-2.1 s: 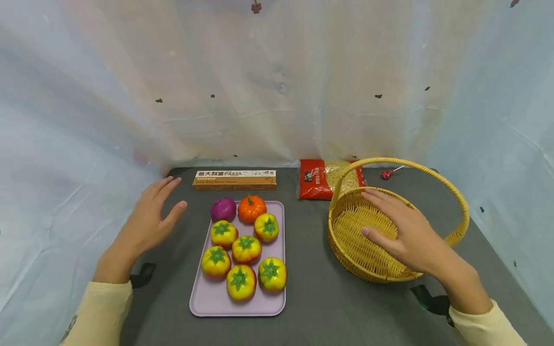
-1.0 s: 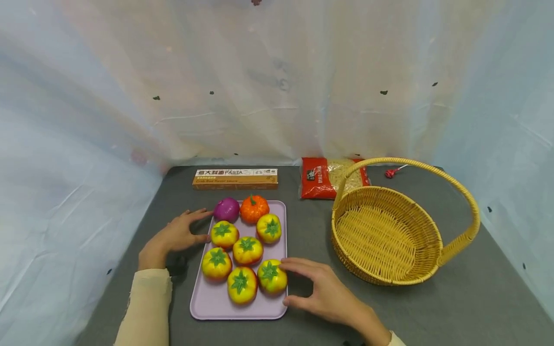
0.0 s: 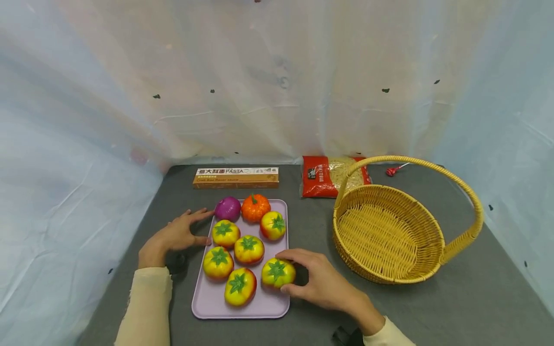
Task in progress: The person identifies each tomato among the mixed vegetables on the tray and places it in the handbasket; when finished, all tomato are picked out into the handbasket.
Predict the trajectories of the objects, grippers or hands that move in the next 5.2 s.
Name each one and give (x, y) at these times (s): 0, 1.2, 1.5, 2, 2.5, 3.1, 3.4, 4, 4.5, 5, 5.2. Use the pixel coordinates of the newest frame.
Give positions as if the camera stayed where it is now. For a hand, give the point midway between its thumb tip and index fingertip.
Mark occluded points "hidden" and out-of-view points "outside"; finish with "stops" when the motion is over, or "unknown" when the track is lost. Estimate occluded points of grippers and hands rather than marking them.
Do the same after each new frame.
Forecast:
yellow-red tomato: (278, 274) (384, 236) (367, 232) (355, 233) (358, 241) stops
right hand: (274, 276) (389, 237) (370, 231) (353, 232) (354, 237) (358, 231) (321, 232) (274, 228) (262, 227) stops

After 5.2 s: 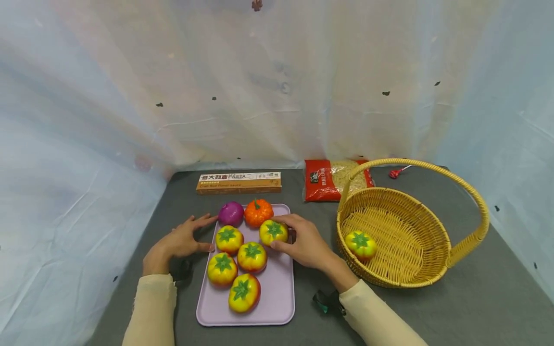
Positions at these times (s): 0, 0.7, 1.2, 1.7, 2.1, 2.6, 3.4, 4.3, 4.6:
yellow-red tomato: (274, 233) (329, 249) (398, 260) (406, 264) (387, 262) (371, 256) (363, 246) stops
right hand: (268, 234) (327, 248) (397, 257) (403, 260) (384, 257) (366, 256) (367, 245) (265, 258) (251, 256)

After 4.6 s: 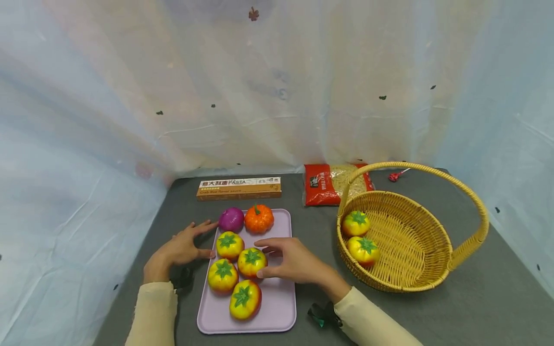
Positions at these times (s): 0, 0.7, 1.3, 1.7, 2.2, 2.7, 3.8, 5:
yellow-red tomato: (252, 262) (253, 263) (293, 265) (359, 263) (412, 267) (392, 266) (365, 254) (367, 252)
right hand: (251, 261) (246, 264) (288, 263) (359, 259) (411, 260) (391, 260) (360, 253) (305, 267)

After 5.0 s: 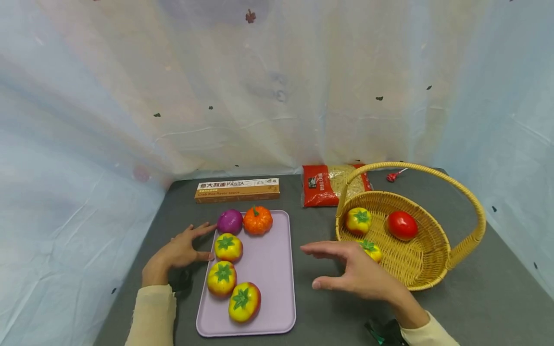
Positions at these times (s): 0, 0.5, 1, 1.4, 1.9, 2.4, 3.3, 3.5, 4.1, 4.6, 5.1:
yellow-red tomato: (244, 303) (244, 303) (244, 304) (243, 305) (255, 302) (317, 277) (401, 267) (392, 266) (369, 259) stops
right hand: (304, 268) (245, 293) (244, 300) (241, 303) (251, 302) (317, 274) (399, 264) (389, 263) (366, 261) (381, 260) (353, 258)

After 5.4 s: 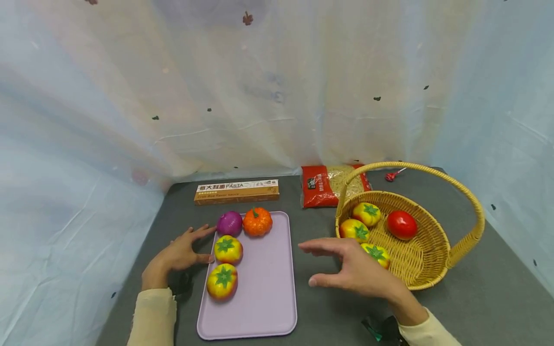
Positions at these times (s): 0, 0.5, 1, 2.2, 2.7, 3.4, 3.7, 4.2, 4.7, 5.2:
yellow-red tomato: (222, 282) (222, 282) (222, 284) (239, 296) (314, 279) (404, 266) (390, 265) (380, 262) (372, 259) (377, 261)
right hand: (301, 264) (237, 278) (227, 280) (236, 293) (313, 273) (401, 261) (387, 258) (378, 258) (369, 259) (373, 251)

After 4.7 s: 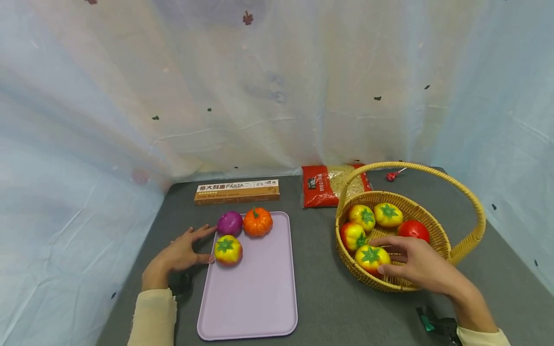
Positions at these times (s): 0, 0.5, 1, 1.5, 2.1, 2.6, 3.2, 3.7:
yellow-red tomato: (228, 250) (228, 250) (228, 250) (228, 250) (228, 250) (226, 251) (255, 252) (340, 228)
right hand: (369, 259) (373, 251) (316, 249) (259, 241) (228, 249) (217, 250) (248, 250) (338, 227)

